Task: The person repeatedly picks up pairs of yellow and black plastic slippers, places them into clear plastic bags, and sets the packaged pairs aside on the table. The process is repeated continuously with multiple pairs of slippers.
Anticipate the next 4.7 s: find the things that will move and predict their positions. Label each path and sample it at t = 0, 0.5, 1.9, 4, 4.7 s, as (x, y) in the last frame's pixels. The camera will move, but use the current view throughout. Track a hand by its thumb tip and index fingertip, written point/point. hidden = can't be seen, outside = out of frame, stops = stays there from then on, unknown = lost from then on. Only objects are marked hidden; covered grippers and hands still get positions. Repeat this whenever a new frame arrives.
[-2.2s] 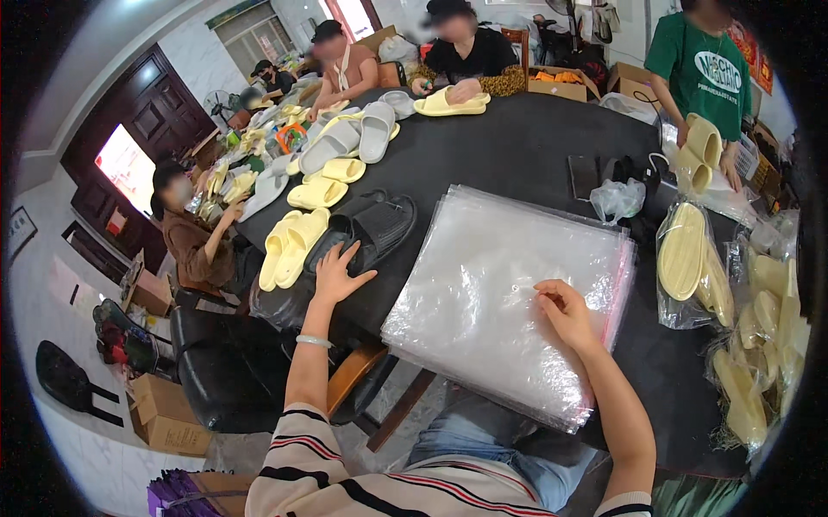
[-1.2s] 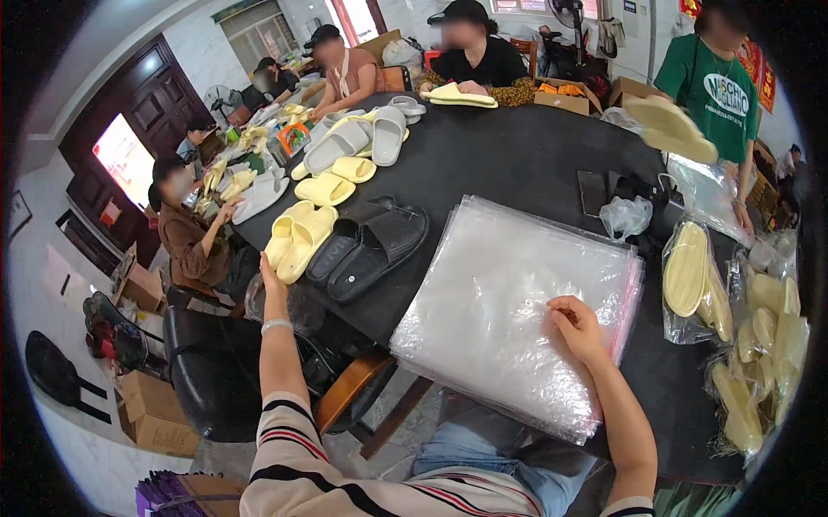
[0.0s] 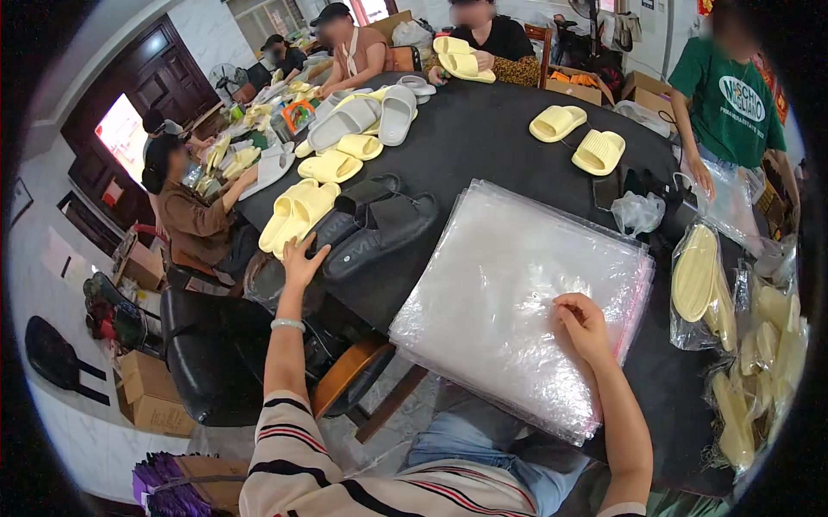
pair of yellow slippers: (298, 215) (295, 194) stops
pair of black slippers: (374, 226) (372, 224) (356, 204) stops
pair of yellow slippers: (701, 282) (701, 282) (701, 282) (700, 285) (736, 306)
clear plastic bag: (700, 291) (700, 291) (700, 291) (697, 295) (732, 312)
left hand: (329, 249)/(314, 233) (317, 227)/(311, 224) (440, 235)/(435, 226) (443, 255)/(451, 234) (447, 257)/(453, 235)
right hand: (561, 310)/(557, 304) (560, 309)/(556, 303) (599, 284)/(611, 260) (713, 350)/(725, 314) (768, 356)/(784, 344)

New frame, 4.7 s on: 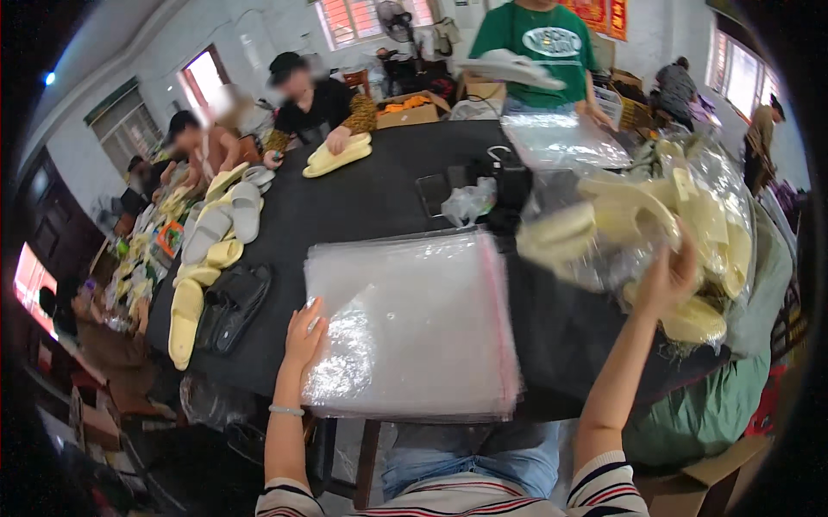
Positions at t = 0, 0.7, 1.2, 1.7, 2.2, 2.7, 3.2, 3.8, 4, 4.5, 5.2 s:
pair of yellow slippers: (602, 224) (401, 336) (421, 332) (420, 333) (417, 330) (443, 327) (449, 325) (446, 324) (442, 319) (424, 317) (416, 322)
clear plastic bag: (593, 233) (325, 347) (396, 337) (406, 334) (406, 336) (436, 330) (447, 328) (448, 326) (444, 321) (433, 321) (416, 328)
left hand: (322, 320)/(319, 299) (330, 323)/(325, 300) (328, 321)/(323, 298) (318, 318)/(315, 303) (303, 342)/(303, 328) (291, 337)/(290, 324) (339, 273)/(345, 270) (315, 263)/(319, 263) (317, 249)/(322, 248) (314, 281)/(306, 274) (303, 290)/(297, 277)
right hand: (663, 241)/(675, 218) (330, 236)/(284, 206) (496, 346)/(499, 334) (454, 392)/(439, 333) (469, 354)/(453, 341) (512, 321)/(487, 305) (525, 271)/(509, 280) (504, 297)/(509, 291) (503, 310)/(506, 304) (483, 336)/(480, 321) (483, 334)/(477, 318)

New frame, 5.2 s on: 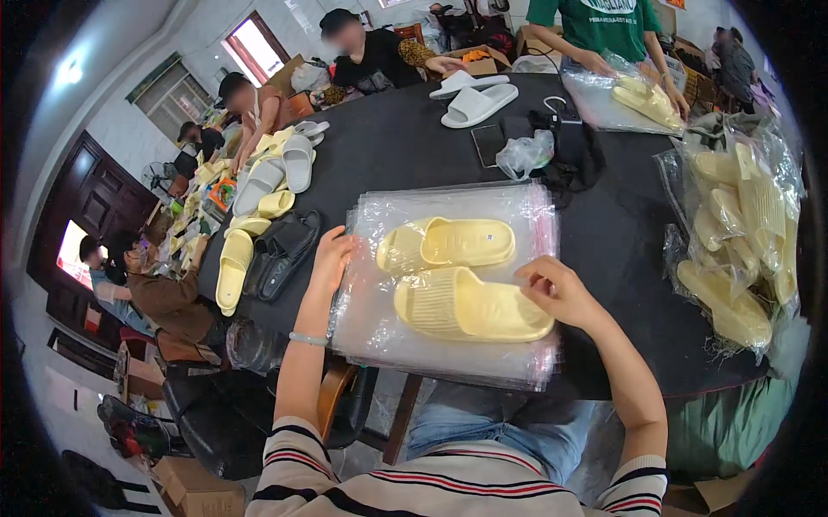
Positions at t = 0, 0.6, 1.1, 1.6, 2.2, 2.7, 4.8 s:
pair of yellow slippers: (461, 275) (443, 278) (424, 274) (545, 257) (393, 230) (415, 268) (314, 255)
left hand: (349, 238)/(345, 225) (385, 271)/(370, 248) (368, 270)/(364, 248) (400, 277)/(378, 249) (403, 280)/(380, 253) (384, 271)/(375, 249) (314, 253)/(317, 246)
right hand: (527, 294)/(522, 277) (514, 298)/(502, 275) (437, 277)/(427, 258) (577, 258)/(561, 240) (458, 206)/(453, 188) (466, 266)/(460, 233) (492, 291)/(483, 265)

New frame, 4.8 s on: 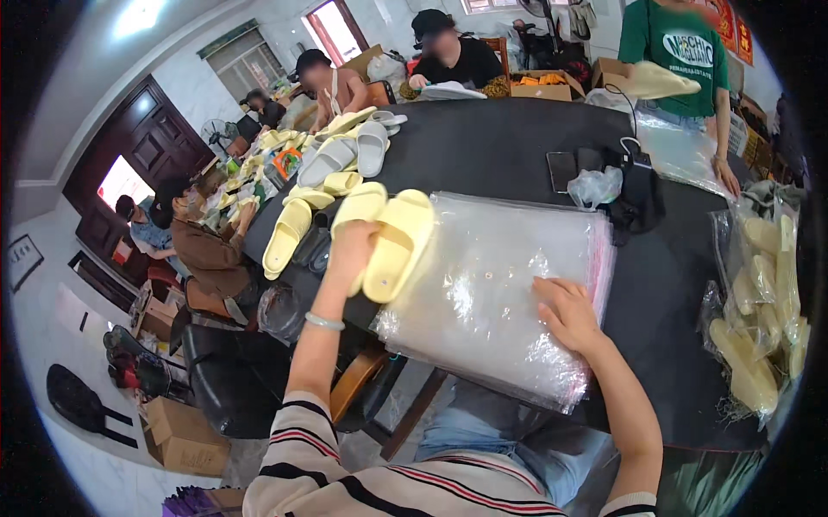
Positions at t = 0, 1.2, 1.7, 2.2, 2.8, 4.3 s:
pair of yellow slippers: (383, 238) (342, 226) (320, 218) stops
pair of yellow slippers: (744, 367) (744, 367) (744, 367) (744, 367) (744, 367) (751, 398)
clear plastic bag: (739, 363) (739, 363) (739, 363) (739, 363) (739, 363) (739, 389)
left hand: (380, 236)/(384, 230) (359, 258)/(347, 236) (333, 245)/(320, 233) (377, 242)/(384, 236) (407, 262)/(406, 236) (405, 263)/(411, 253)
right hand: (544, 309)/(541, 283) (551, 312)/(547, 286) (550, 313)/(545, 286) (578, 283)/(586, 253) (571, 280)/(605, 250) (730, 408)/(739, 413)

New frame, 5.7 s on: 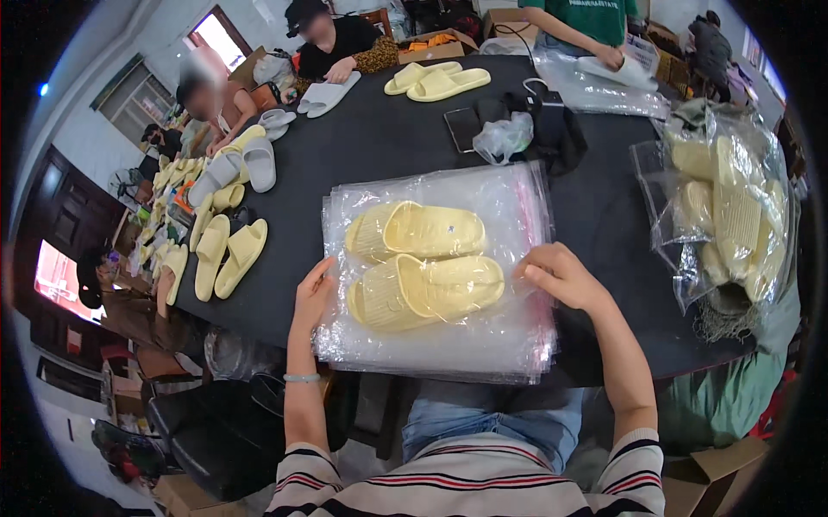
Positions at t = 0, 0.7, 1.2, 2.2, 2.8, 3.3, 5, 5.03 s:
pair of yellow slippers: (420, 262) (436, 265) (423, 263) (414, 282) (413, 280) (408, 276) (438, 284) (441, 282)
clear plastic bag: (430, 271) (443, 270) (433, 266) (431, 287) (438, 282) (431, 271) (444, 260) (444, 260)
left hand: (331, 278)/(331, 260) (350, 307)/(336, 280) (317, 291)/(311, 274) (341, 274)/(336, 250) (361, 276)/(349, 252) (360, 274)/(344, 251) (385, 281)/(372, 253) (385, 279)/(373, 253)
right hand: (522, 275)/(525, 275) (531, 305)/(517, 290) (489, 287)/(493, 292) (491, 318)/(474, 280) (470, 308)/(450, 267) (401, 279)/(389, 256) (475, 274)/(470, 266) (473, 275)/(469, 266)

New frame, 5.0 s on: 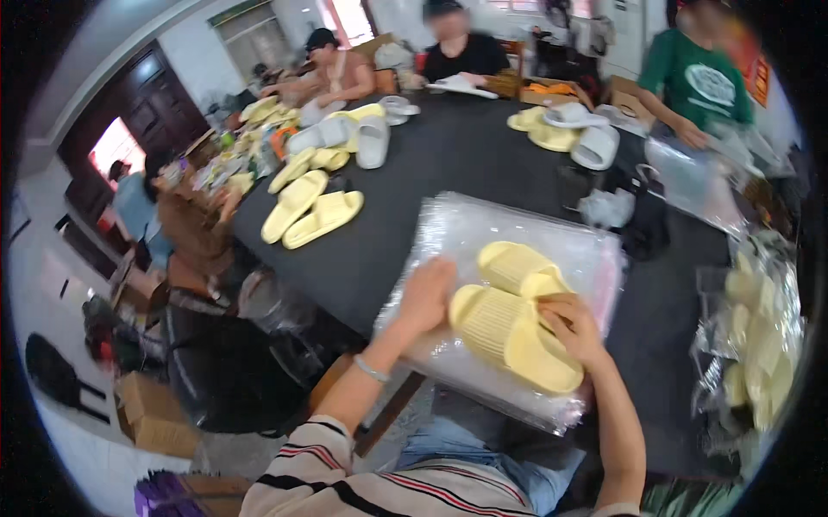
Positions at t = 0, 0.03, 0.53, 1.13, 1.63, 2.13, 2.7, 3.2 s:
pair of yellow slippers: (517, 314) (520, 313) (521, 315) (540, 318) (526, 301) hidden hidden hidden
left hand: (459, 294)/(457, 264) (458, 292)/(456, 264) (430, 203)/(432, 207) (503, 290)/(517, 268) (477, 298)/(478, 281) unknown
right hand: (547, 318)/(545, 309) (546, 318)/(544, 309) (527, 316)/(527, 308) (576, 258)/(571, 247) (566, 262)/(560, 257) (561, 267)/(556, 262) (556, 270)/(553, 264) (556, 275)/(553, 268)

